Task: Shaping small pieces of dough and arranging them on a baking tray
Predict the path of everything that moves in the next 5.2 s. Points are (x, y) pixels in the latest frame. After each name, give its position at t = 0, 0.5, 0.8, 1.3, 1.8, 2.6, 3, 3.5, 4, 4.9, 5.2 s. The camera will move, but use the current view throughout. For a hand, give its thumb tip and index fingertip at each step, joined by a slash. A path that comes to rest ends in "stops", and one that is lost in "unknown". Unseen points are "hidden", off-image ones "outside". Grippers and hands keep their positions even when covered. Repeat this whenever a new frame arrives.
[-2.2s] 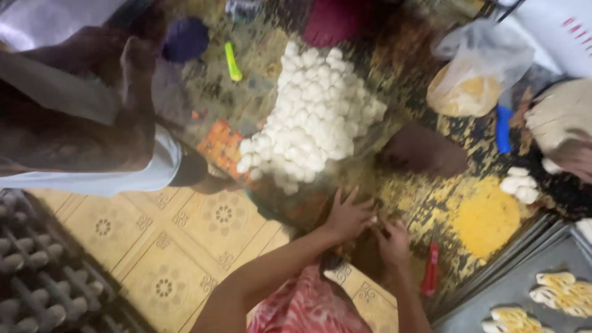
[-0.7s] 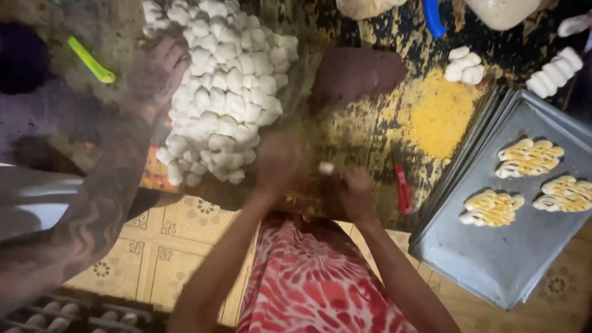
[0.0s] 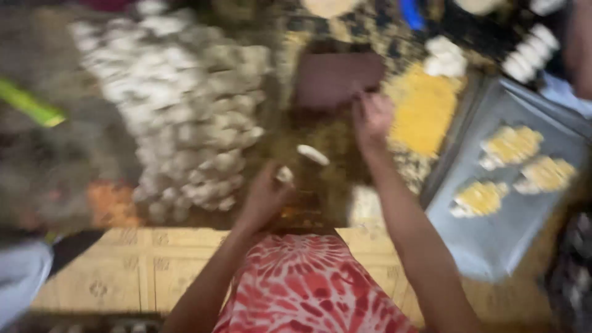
small white dough piece: (284, 174) (313, 187) (309, 188) (309, 191) (310, 189) (313, 186) (313, 192) (312, 203) (335, 156) (329, 157) (329, 157)
small white dough piece: hidden hidden hidden hidden hidden hidden hidden hidden hidden (253, 175) (298, 202)
left hand: (297, 186)/(289, 166) (309, 196)/(309, 187) (312, 202)/(309, 213) (307, 200)/(306, 183) (307, 206)/(302, 188) (313, 200)/(305, 192) (312, 202)/(312, 190) (311, 211)/(310, 202) (315, 163)/(318, 155) (262, 179)/(247, 162) (305, 205)/(300, 201)
right hand: (357, 99)/(359, 93) (331, 190)/(329, 188) (313, 217)/(308, 203) (313, 207)/(312, 201) (314, 201)/(312, 189) (318, 195)/(314, 186) (322, 203)/(316, 194) (315, 216)/(312, 208) (338, 167)/(341, 164) (345, 112)/(348, 106) (340, 120)/(344, 117)

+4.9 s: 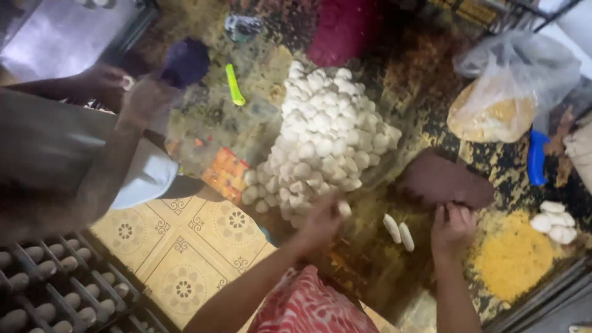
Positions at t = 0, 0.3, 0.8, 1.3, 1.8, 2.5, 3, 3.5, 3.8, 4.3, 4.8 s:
small white dough piece: (344, 209) (364, 252) (378, 251) (379, 254) (378, 259) (376, 254) (378, 259) (373, 269) (368, 264) (391, 240) (388, 239)
left hand: (349, 216)/(345, 196) (368, 261)/(364, 255) (381, 261)/(377, 266) (376, 264)/(374, 264) (373, 268)/(377, 261) (375, 269)/(379, 257) (377, 276)/(381, 262) (373, 277)/(377, 260) (360, 276)/(368, 260) (334, 230)/(335, 224) (312, 192)/(314, 192)
right hand: (442, 208)/(447, 205) (432, 212)/(435, 214) (379, 283)/(383, 264) (377, 266)/(382, 255) (376, 274)/(382, 275) (384, 273)/(383, 261) (384, 277)/(386, 267) (379, 280)/(384, 271) (373, 278)/(376, 272) (405, 253)/(408, 249) (460, 206)/(471, 203)

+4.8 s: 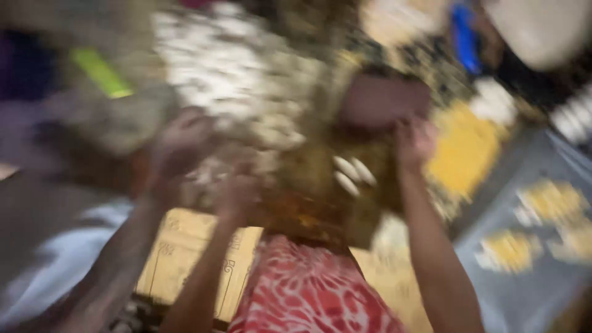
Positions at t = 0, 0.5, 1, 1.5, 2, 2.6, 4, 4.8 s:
small white dough piece: hidden (333, 203) (337, 197) (330, 198) (327, 198) (327, 202) (358, 187) (359, 186)
left hand: (246, 170)/(251, 167) (331, 217)/(330, 212) (334, 219)/(334, 216) (335, 219)/(336, 209) (334, 213)/(333, 206) (337, 217)/(331, 209) (315, 191)/(316, 180) (312, 227)/(310, 210)
right hand: (402, 122)/(412, 115) (372, 190)/(370, 186) (335, 234)/(333, 217) (344, 220)/(348, 220) (348, 221)/(348, 219) (336, 216)/(337, 209) (364, 199)/(371, 193) (409, 119)/(414, 116)

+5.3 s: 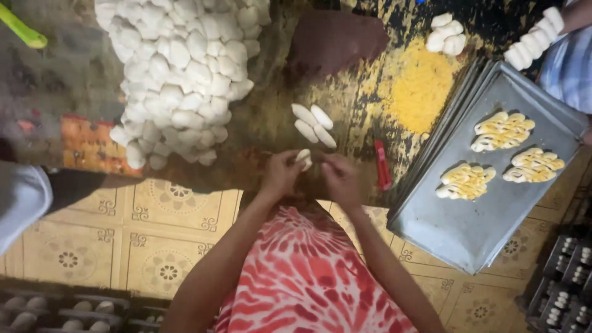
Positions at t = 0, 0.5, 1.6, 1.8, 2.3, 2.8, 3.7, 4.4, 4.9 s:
small white dough piece: (303, 158) (308, 155) (307, 168) (303, 162) (306, 155) (308, 147) stops
small white dough piece: hidden hidden hidden hidden hidden hidden (231, 125) (291, 173) (290, 171)
left hand: (309, 164)/(306, 152) (300, 166)/(303, 163) (294, 181)/(296, 163) (297, 176)/(297, 161) (297, 178)/(296, 167) (260, 131)/(262, 116) (235, 132)/(237, 111) (295, 175)/(294, 179) (286, 175)/(287, 176)
right hand: (321, 165)/(320, 157) (314, 166)/(314, 172) (308, 173)/(307, 173) (307, 175)/(302, 162) (303, 179)/(302, 170) (317, 155)/(322, 148) (371, 59)/(376, 45) (311, 181)/(308, 171) (301, 179)/(298, 171)

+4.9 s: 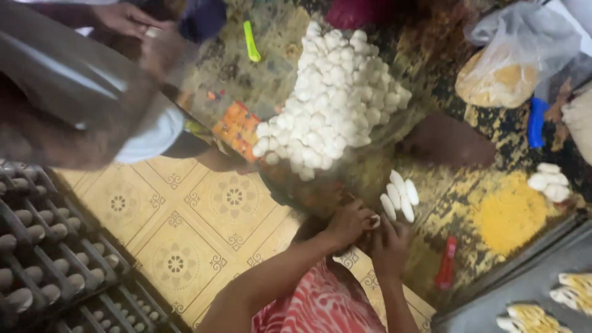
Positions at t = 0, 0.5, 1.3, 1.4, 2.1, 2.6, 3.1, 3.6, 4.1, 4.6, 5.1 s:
red-handled knife: (447, 261) (447, 261) (447, 261) (447, 261) (447, 261) (447, 261) (447, 261) (452, 267) (414, 261) (409, 244) (406, 240)
small white dough piece: (374, 221) (371, 226) (369, 225) (367, 233) (370, 234) (377, 234) (403, 229) (405, 225) stops
left hand: (368, 223)/(368, 224) (364, 231)/(372, 218) (368, 234)/(371, 221) (369, 236)/(368, 225) (373, 233)/(372, 223) (378, 234)/(390, 216) (395, 227)/(402, 211) (414, 211)/(424, 193) (403, 204)/(412, 192) (408, 211)/(421, 199) (411, 209)/(424, 195)
right hand: (380, 232)/(380, 224) (371, 228)/(378, 218) (368, 235)/(373, 226) (369, 237)/(372, 229) (374, 235)/(378, 227) (380, 241)/(382, 238) (419, 230)/(427, 226) (451, 262)/(453, 270) (408, 256)/(413, 251) (407, 231)/(419, 211) (408, 228)/(420, 208)

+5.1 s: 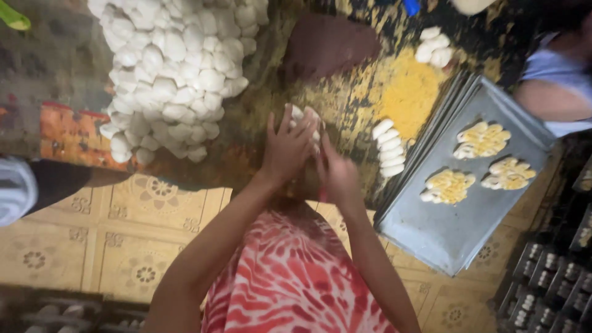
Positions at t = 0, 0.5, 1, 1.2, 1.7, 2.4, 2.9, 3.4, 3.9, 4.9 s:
red-handled knife: (322, 172) (325, 197) (316, 170) (326, 190) (308, 160) (302, 162) (308, 183) (304, 180) hidden hidden
small white dough piece: (296, 112) (296, 112) (296, 112) (296, 112) (296, 112) (296, 112) (296, 112) (296, 112) (296, 112) (378, 96)
small white dough piece: (313, 116) (313, 116) (313, 116) (313, 116) (313, 116) (313, 116) (313, 116) (313, 116) (313, 116) (387, 111)
small white dough piece: (299, 131) (299, 131) (299, 131) (299, 131) (299, 131) (299, 131) (299, 131) (299, 131) (299, 131) (369, 106)
small white dough piece: (315, 135) (315, 135) (315, 135) (315, 135) (315, 135) (315, 135) (315, 135) (315, 135) (315, 135) (377, 124)
small white dough piece: (299, 145) (299, 145) (299, 145) (299, 145) (299, 145) (299, 145) (299, 145) (299, 145) (299, 145) (360, 117)
small white dough piece: (315, 149) (315, 149) (315, 149) (315, 149) (315, 149) (315, 149) (315, 149) (315, 149) (315, 149) (371, 134)
left hand: (315, 139)/(320, 119) (311, 141)/(317, 122) (310, 140)/(316, 124) (311, 139)/(314, 118) (299, 134)/(304, 113) (296, 130)/(300, 112) (295, 131)/(298, 112) (297, 136)/(299, 119) (302, 154)/(316, 103) (381, 107)/(389, 97)
right hand: (318, 161)/(322, 135) (317, 184)/(316, 161) (313, 168)/(317, 140) (322, 187)/(328, 159) (302, 153)/(307, 124) (299, 153)/(300, 127) (301, 166)/(301, 145) (305, 175)/(305, 151) (339, 166)/(358, 145) (387, 142)/(419, 134)

